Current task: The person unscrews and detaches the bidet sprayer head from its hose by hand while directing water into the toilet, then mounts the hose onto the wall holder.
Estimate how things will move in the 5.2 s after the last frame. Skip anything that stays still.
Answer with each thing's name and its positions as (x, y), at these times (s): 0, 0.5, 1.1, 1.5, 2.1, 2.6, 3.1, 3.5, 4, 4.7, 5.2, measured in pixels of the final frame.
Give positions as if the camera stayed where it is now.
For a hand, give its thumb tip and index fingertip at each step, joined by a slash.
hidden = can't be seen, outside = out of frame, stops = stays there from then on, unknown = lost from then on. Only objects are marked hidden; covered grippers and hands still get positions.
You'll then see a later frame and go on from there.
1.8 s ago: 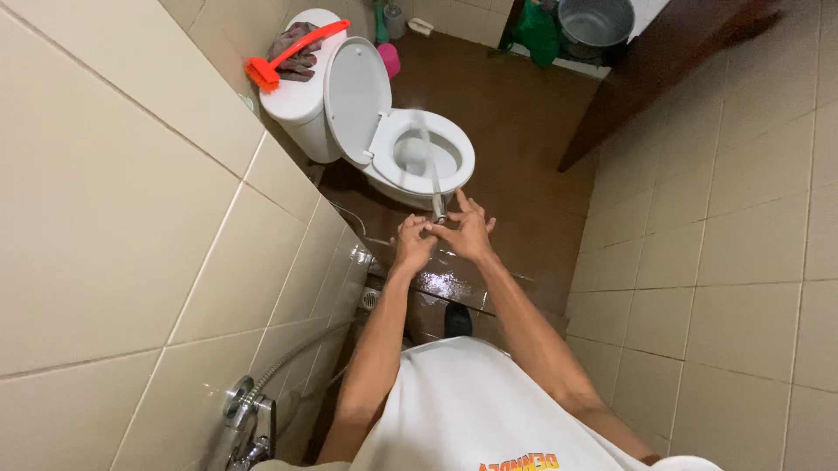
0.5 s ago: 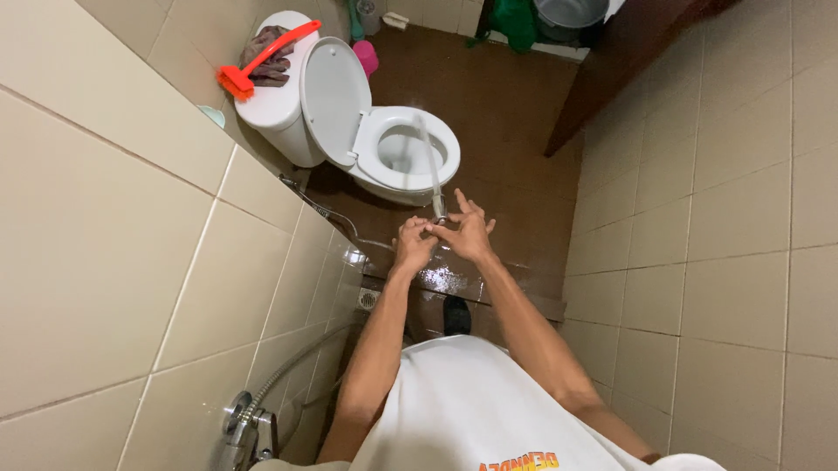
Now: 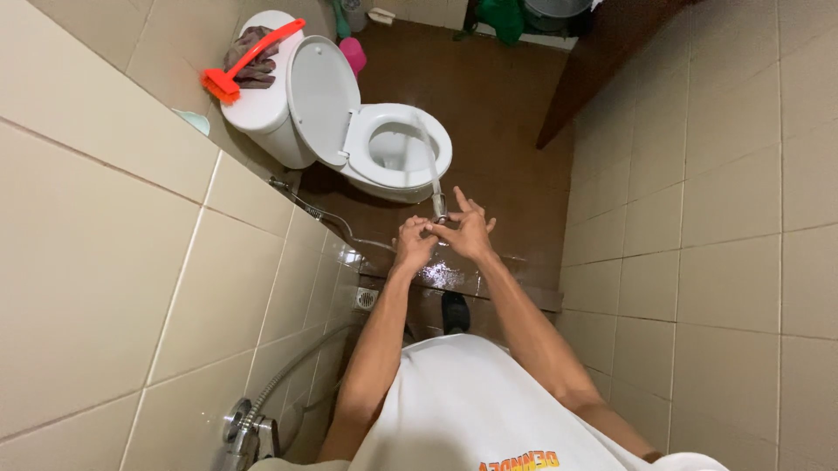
chrome bidet sprayer with hose: (439, 212) (447, 216) (456, 225) (459, 231) (453, 237) (447, 239) (437, 240) (426, 241) (412, 246) (401, 248) (396, 249)
left hand: (435, 240)/(433, 228) (443, 241)/(441, 231) (454, 247)/(451, 240) (456, 252)/(453, 245) (452, 258)/(449, 253) (444, 260)/(443, 256) (435, 261)/(432, 257) (426, 262)/(422, 261) (413, 268)/(410, 265) (404, 270)/(402, 267) (402, 271)/(398, 270)
right hand: (429, 231)/(439, 226) (438, 233)/(447, 228) (445, 240)/(459, 237) (449, 246)/(459, 245) (443, 250)/(455, 247) (435, 252)/(444, 248) (425, 252)/(433, 250) (414, 254)/(424, 251) (400, 260)/(409, 257) (391, 264)/(399, 259) (388, 265)/(396, 258)

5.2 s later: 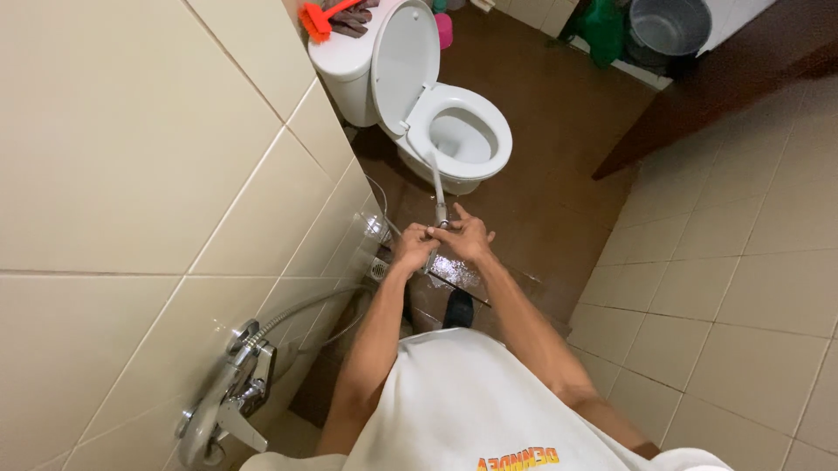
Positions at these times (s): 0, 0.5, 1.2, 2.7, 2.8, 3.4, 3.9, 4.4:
chrome bidet sprayer with hose: (441, 220) (442, 216) (442, 208) (444, 202) (444, 202) (451, 198) (459, 195) (470, 193)
left hand: (439, 243)/(434, 241) (440, 239)/(437, 238) (440, 233)/(437, 230) (440, 228)/(438, 219) (441, 227)/(437, 217) (447, 224)/(443, 212) (454, 221)/(453, 211) (462, 219)/(461, 208)
right hand: (431, 233)/(439, 229) (431, 229)/(441, 226) (433, 224)/(441, 220) (434, 218)/(446, 212) (434, 218)/(446, 210) (441, 213)/(452, 206) (448, 212)/(458, 205) (458, 207)/(466, 203)

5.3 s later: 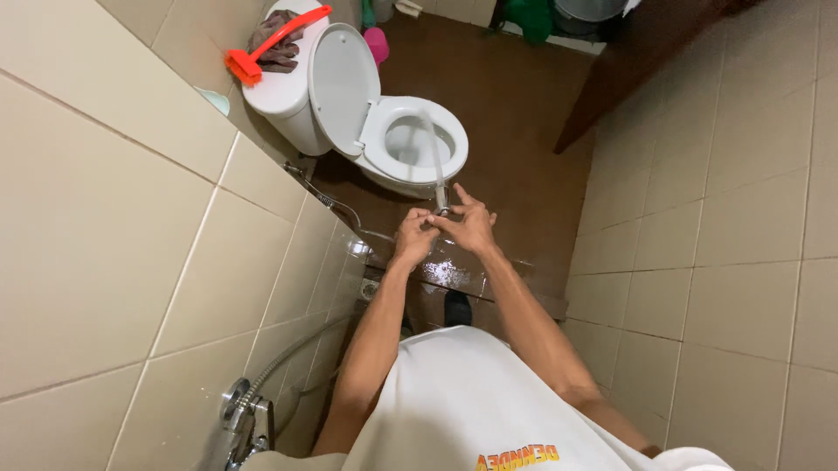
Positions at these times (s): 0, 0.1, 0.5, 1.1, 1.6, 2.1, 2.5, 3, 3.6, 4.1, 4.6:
chrome bidet sprayer with hose: (441, 205) (443, 206) (452, 208) (464, 215) (468, 220) (465, 222) (460, 222) (450, 223) (436, 224) (426, 229) (417, 237)
left hand: (439, 230)/(438, 221) (441, 230)/(440, 222) (449, 232)/(449, 224) (460, 238)/(458, 230) (462, 244)/(460, 238) (461, 244)/(458, 239) (457, 244)/(452, 242) (446, 246)/(442, 246) (434, 248)/(432, 247) (425, 253)/(423, 252) (418, 259)/(415, 260)
right hand: (431, 221)/(440, 214) (434, 221)/(442, 215) (441, 223)/(448, 219) (453, 230)/(460, 225) (455, 234)/(464, 232) (453, 234)/(462, 231) (449, 233)/(459, 231) (439, 234)/(448, 237) (425, 238)/(434, 237) (416, 243)/(425, 241) (408, 251)/(416, 249)

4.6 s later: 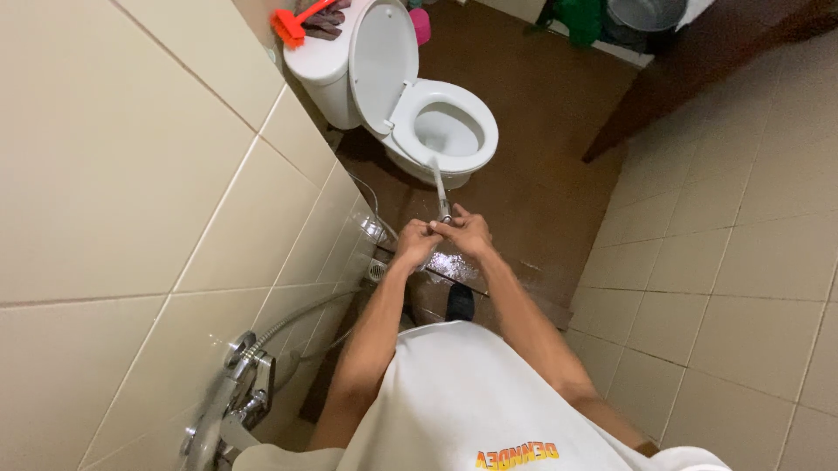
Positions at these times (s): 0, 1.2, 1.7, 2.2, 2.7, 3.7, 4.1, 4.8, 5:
chrome bidet sprayer with hose: (444, 215) (426, 213) (425, 206) (426, 199) (425, 196) (415, 209) (412, 208) (419, 197) (422, 196)
left hand: (442, 237)/(438, 238) (426, 237)/(420, 231) (426, 230)/(422, 226) (424, 224)/(421, 219) (423, 223)/(421, 216) (416, 232)/(412, 226) (413, 233)/(409, 224) (418, 222)/(417, 215) (422, 220)/(420, 211)
right hand: (434, 227)/(441, 227) (417, 228)/(426, 223) (415, 223)/(425, 217) (416, 214)/(427, 209) (413, 214)/(422, 208) (405, 225)/(415, 218) (404, 225)/(411, 217) (410, 215)/(419, 208) (414, 213)/(422, 206)

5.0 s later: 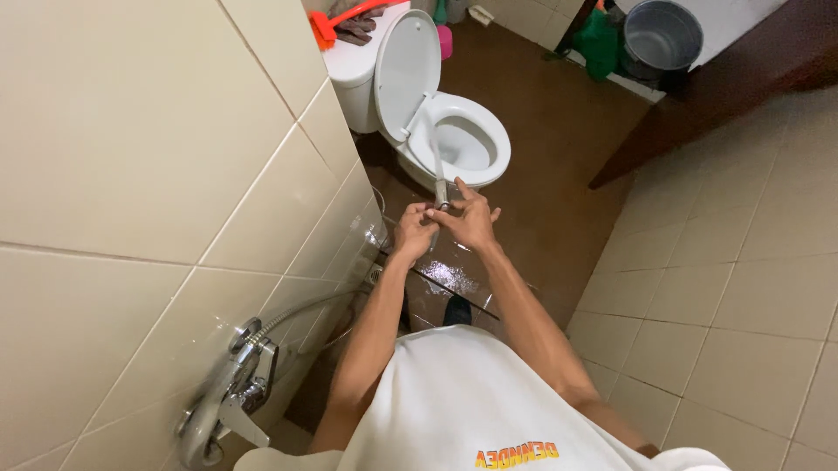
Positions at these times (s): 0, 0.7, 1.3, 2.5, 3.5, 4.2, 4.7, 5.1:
chrome bidet sprayer with hose: (441, 200) (454, 196) (464, 194) (479, 195) (493, 198) (504, 204) stops
left hand: (438, 224)/(436, 214) (448, 219)/(448, 208) (457, 218)/(458, 209) (471, 221)/(472, 211) (482, 221)/(482, 211) (492, 226)/(491, 220) (494, 228)/(493, 222) (490, 231)/(490, 227)
right hand: (432, 216)/(440, 210) (444, 211)/(453, 207) (454, 208)/(463, 205) (468, 207)/(480, 201) (480, 209)/(490, 207) (490, 214)/(497, 214) stops

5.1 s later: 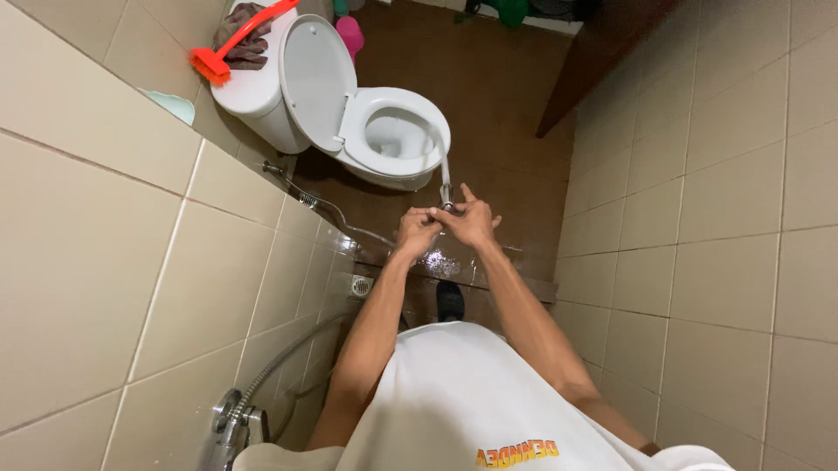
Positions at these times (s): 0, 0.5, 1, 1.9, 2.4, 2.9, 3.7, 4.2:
chrome bidet sprayer with hose: (446, 201) (446, 206) (436, 211) (416, 218) (404, 222) (392, 227) (388, 223) (389, 221)
left hand: (441, 225)/(440, 222) (443, 229)/(439, 231) (433, 233)/(431, 236) (416, 240)/(414, 250) (406, 244)/(404, 256) (396, 250)/(393, 263) (394, 246)/(392, 248) (394, 245)/(391, 241)
right hand: (433, 213)/(446, 212) (433, 218)/(446, 219) (424, 223)/(434, 224) (405, 232)/(418, 234) (394, 238)/(406, 235) (384, 243)/(397, 240) (380, 241)/(391, 231) (379, 239)/(389, 232)

